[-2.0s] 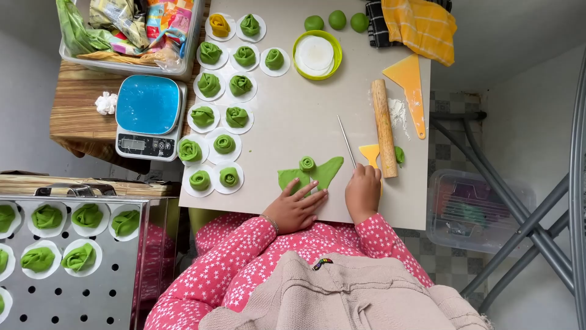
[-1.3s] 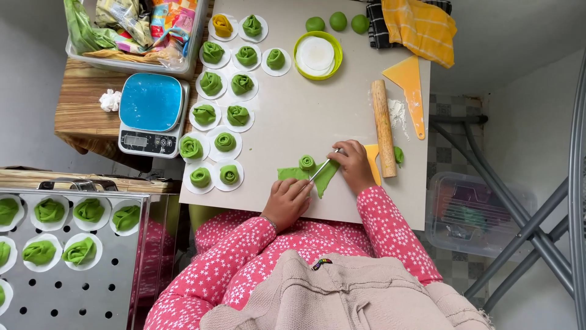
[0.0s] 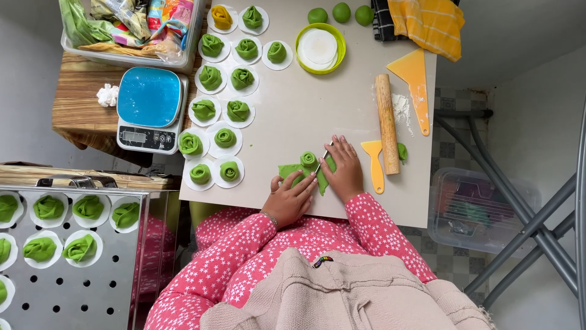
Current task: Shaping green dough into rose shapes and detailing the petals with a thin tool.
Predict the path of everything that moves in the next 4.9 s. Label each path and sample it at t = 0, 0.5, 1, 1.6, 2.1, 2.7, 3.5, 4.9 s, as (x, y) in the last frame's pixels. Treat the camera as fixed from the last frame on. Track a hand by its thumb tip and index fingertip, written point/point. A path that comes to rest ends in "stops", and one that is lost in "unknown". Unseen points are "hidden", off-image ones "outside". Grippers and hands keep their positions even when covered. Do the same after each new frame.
thin metal stick: (320, 161) (322, 163) (324, 162) (326, 163) (328, 166) (330, 167) (333, 169) (339, 171)
left hand: (310, 196)/(317, 181) (311, 199)/(321, 183) (305, 197)/(318, 181) (308, 199)/(321, 183) (313, 201)/(324, 186) (316, 208)/(325, 187) (318, 207)/(326, 188) (326, 211)/(337, 193)
right hand: (320, 160)/(325, 147) (320, 161)/(326, 145) (321, 162)/(328, 148) (323, 162)/(331, 147) (328, 165)/(331, 149) (326, 166)/(333, 151) (328, 171)/(335, 153) (336, 176)/(344, 158)

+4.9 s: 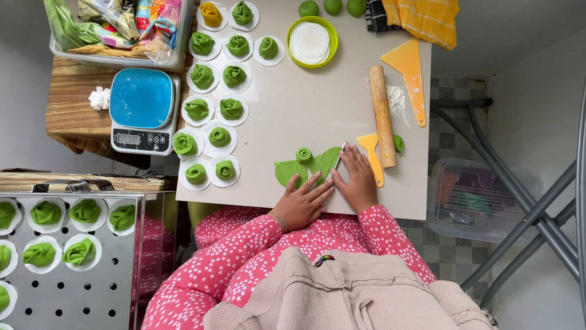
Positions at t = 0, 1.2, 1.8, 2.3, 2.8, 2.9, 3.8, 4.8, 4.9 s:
thin metal stick: (335, 166) (335, 185) (300, 174) (303, 166) (301, 164) (302, 164) (296, 165) stops
left hand: (323, 206)/(334, 188) (313, 209)/(316, 204) (282, 169)/(290, 165) (289, 172)/(291, 155) (289, 175)/(293, 156) (288, 175)/(293, 157) (291, 177)/(296, 163) stops
right hand: (332, 171)/(340, 153) (346, 177)/(347, 176) (320, 187)/(319, 183) (326, 180)/(322, 173) (319, 187)/(309, 173) (317, 188)/(309, 176) (310, 195)/(306, 178) (309, 197)/(301, 180) (309, 197)/(301, 181)

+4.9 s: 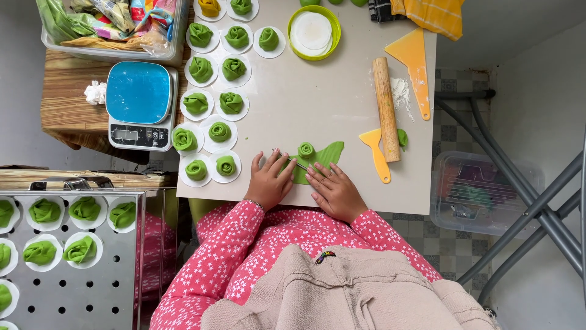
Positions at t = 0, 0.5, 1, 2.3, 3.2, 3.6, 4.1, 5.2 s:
thin metal stick: (296, 163) (294, 164) (294, 166) (290, 170) (288, 173) (287, 173) (286, 174) (283, 176)
left hand: (291, 175)/(298, 161) (292, 177)/(297, 164) (291, 180)/(297, 164) (289, 186)/(292, 167) (287, 191)/(290, 169) (294, 190)/(293, 166) (286, 193)/(290, 172) (280, 197)/(284, 174)
right hand: (312, 194)/(304, 178) (312, 196)/(303, 181) (312, 199)/(303, 180) (306, 205)/(298, 185) (306, 207)/(296, 188) (305, 209)/(297, 187) (305, 207)/(293, 190) (303, 209)/(289, 193)

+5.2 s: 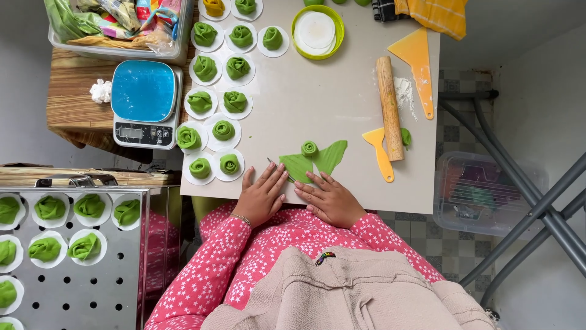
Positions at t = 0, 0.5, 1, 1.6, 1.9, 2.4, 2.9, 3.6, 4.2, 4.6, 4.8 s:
thin metal stick: (287, 175) (284, 177) (281, 180) (281, 188) (347, 134) (358, 138) (360, 144) stops
left hand: (284, 196)/(288, 173) (291, 199)/(293, 175) (287, 200)/(291, 178) (283, 203)/(288, 182) (289, 201)/(294, 179) (294, 200)/(295, 179) (320, 203)/(331, 188) stops
right hand: (307, 207)/(293, 192) (306, 207)/(293, 193) (308, 203)/(298, 193) (306, 203)/(302, 197) (359, 166)/(357, 159) (356, 162)/(356, 156) (342, 150)/(342, 137) (338, 151)/(342, 140) (340, 147)/(344, 144) (338, 150)/(342, 150) (328, 155)/(339, 146)

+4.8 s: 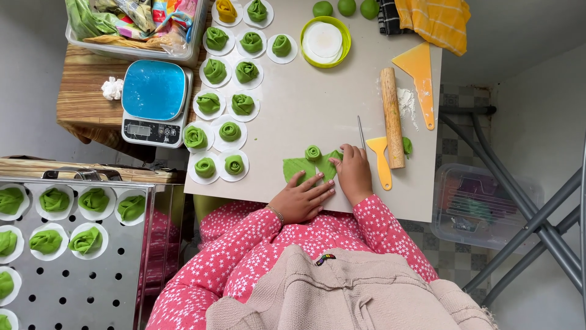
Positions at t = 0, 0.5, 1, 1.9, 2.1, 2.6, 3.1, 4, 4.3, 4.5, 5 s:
left hand: (321, 207)/(334, 191) (321, 206)/(334, 190) (314, 195)/(317, 189) (322, 180)/(316, 178) (314, 178)/(310, 176) (313, 175)/(310, 176) (309, 173)/(308, 172) (305, 169)/(304, 159) (304, 169)/(302, 159) (304, 169)/(301, 163) (304, 166)/(299, 165)
right hand: (331, 159)/(342, 150) (334, 160)/(338, 160) (339, 153)/(339, 154) (343, 151)/(342, 147) (344, 151)/(344, 147) (342, 151)/(341, 144) (340, 154)/(342, 145) (341, 155)/(343, 143) (341, 155)/(338, 146) (340, 155)/(336, 146) (336, 149)/(336, 148)

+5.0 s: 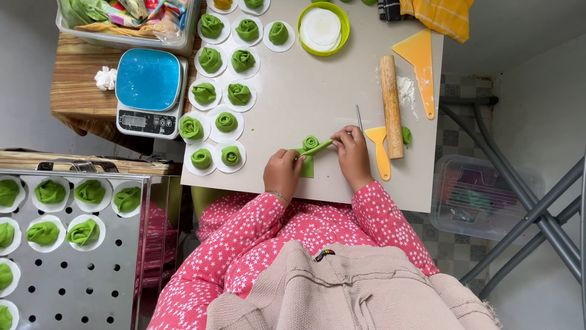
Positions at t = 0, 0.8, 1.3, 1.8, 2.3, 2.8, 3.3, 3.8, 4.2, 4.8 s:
left hand: (302, 158)/(297, 156) (299, 149)/(291, 146) (300, 148)/(293, 146) (297, 148)/(293, 145) (300, 141)/(300, 137) (301, 138)/(298, 130) (302, 138)/(298, 132) (302, 141)/(305, 126) (305, 136)/(308, 124) (293, 139)/(302, 118)
right hand: (335, 140)/(334, 139) (319, 128)/(316, 127) (310, 130)/(307, 131) (307, 130)/(305, 128) (308, 132)/(304, 125) (310, 129)/(304, 123) (312, 134)/(307, 133) (315, 131)/(309, 126) stops

